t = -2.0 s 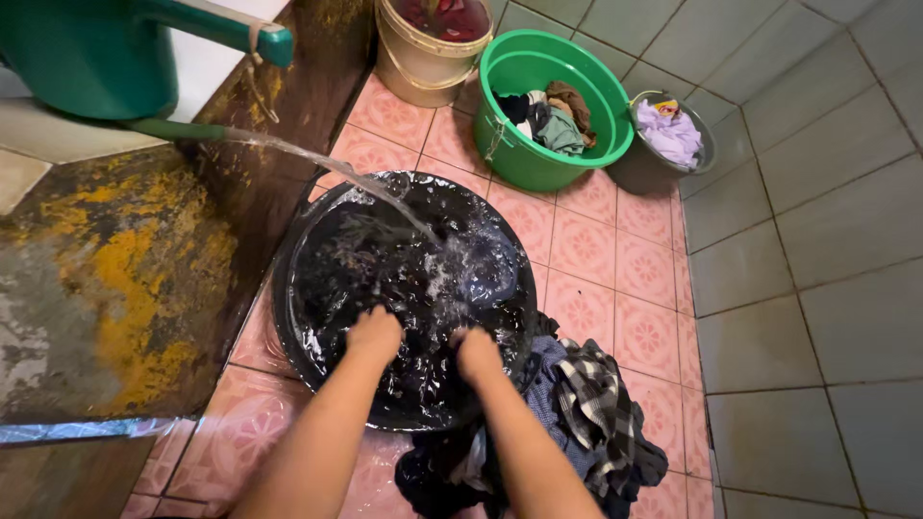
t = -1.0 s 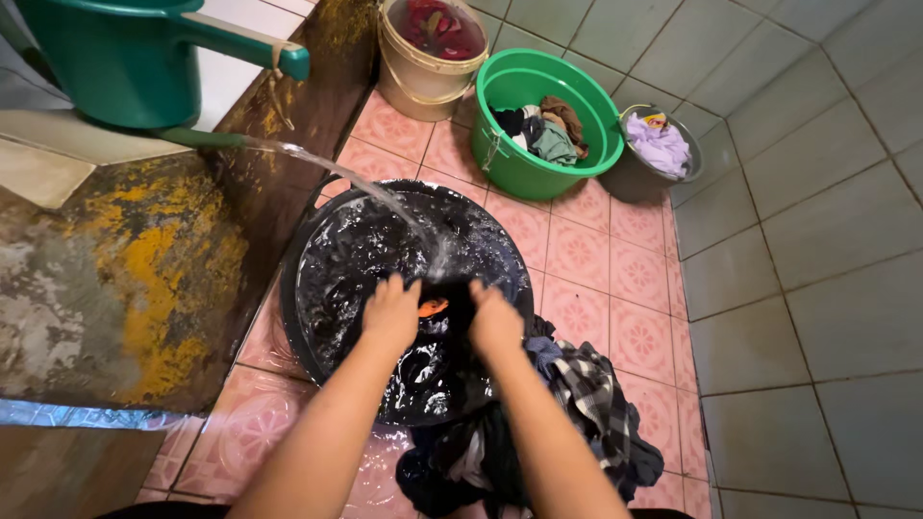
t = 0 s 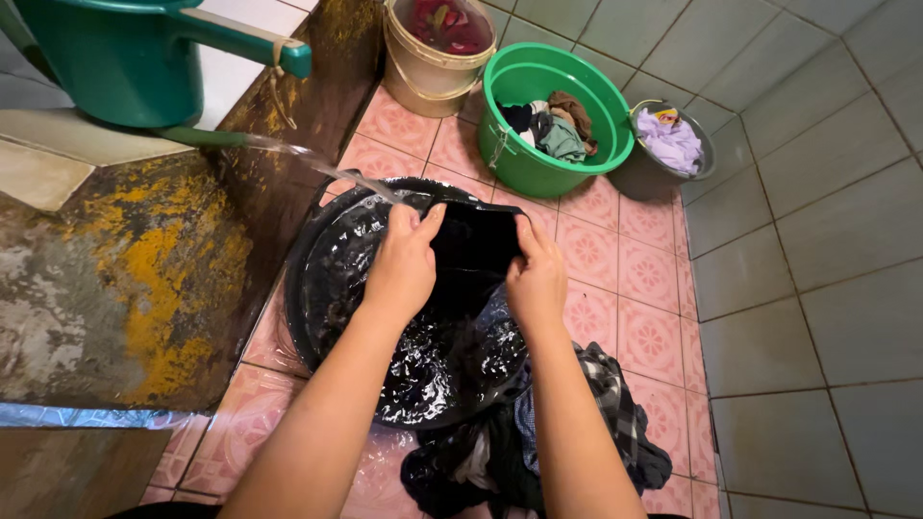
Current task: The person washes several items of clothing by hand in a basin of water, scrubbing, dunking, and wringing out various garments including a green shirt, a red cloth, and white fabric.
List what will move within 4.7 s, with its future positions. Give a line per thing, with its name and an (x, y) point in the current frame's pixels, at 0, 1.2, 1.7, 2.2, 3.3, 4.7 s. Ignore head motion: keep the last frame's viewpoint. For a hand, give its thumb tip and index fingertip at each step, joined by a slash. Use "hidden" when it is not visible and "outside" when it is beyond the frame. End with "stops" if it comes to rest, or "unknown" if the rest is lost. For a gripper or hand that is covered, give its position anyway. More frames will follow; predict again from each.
black garment: (464, 267) (437, 323) (475, 260) (496, 310) (493, 341) (504, 374)
left hand: (421, 245)/(440, 207) (458, 275)/(464, 244) (453, 299)/(441, 267) (501, 324)/(483, 238) (489, 330)/(508, 339) (527, 363)/(532, 380)
right hand: (522, 261)/(515, 219) (456, 279)/(455, 281) (598, 206)/(589, 194) (487, 358)/(517, 271) (515, 313)/(512, 275) (562, 284)/(542, 279)

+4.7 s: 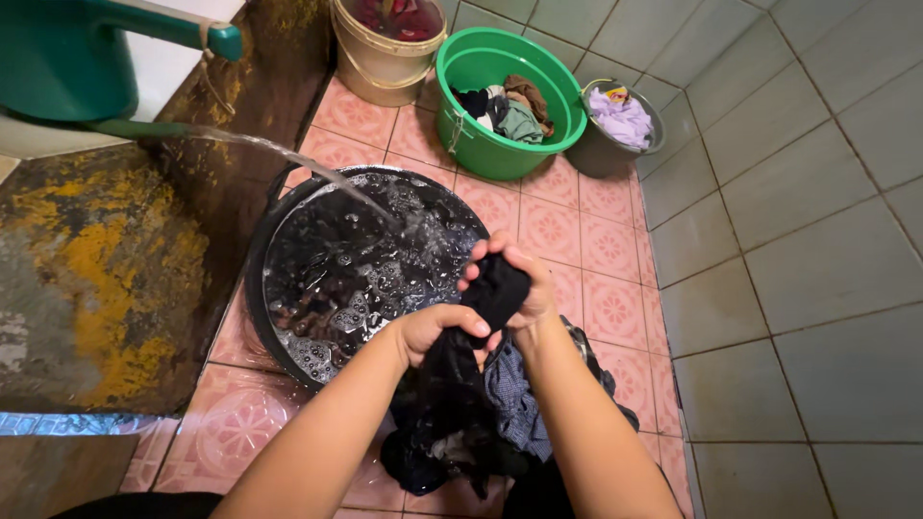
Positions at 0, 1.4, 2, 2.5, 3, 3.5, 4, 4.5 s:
black garment: (464, 339) (449, 322) (432, 364) (380, 260) (417, 254) (443, 280) (397, 244) (493, 319)
left hand: (487, 327)/(493, 343) (475, 329)/(481, 329) (447, 300)/(450, 288) (403, 239)/(373, 230) (452, 258)/(447, 259) (456, 301)/(457, 293) (422, 227)/(426, 242) (496, 328)/(493, 295)
right hand: (514, 246)/(494, 244) (467, 220)/(464, 219) (402, 254)/(409, 235) (406, 326)/(445, 272) (411, 299)/(418, 273) (421, 368)/(414, 348) (471, 292)/(460, 259) (482, 239)/(476, 267)

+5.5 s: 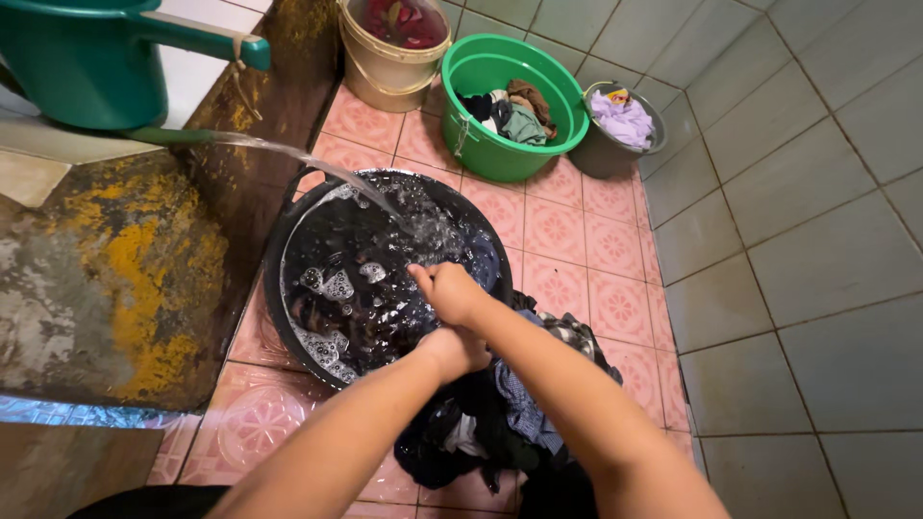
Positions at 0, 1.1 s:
left hand: (467, 360)/(469, 351) (417, 307)/(440, 252)
right hand: (412, 267)/(430, 296) (475, 313)/(469, 295)

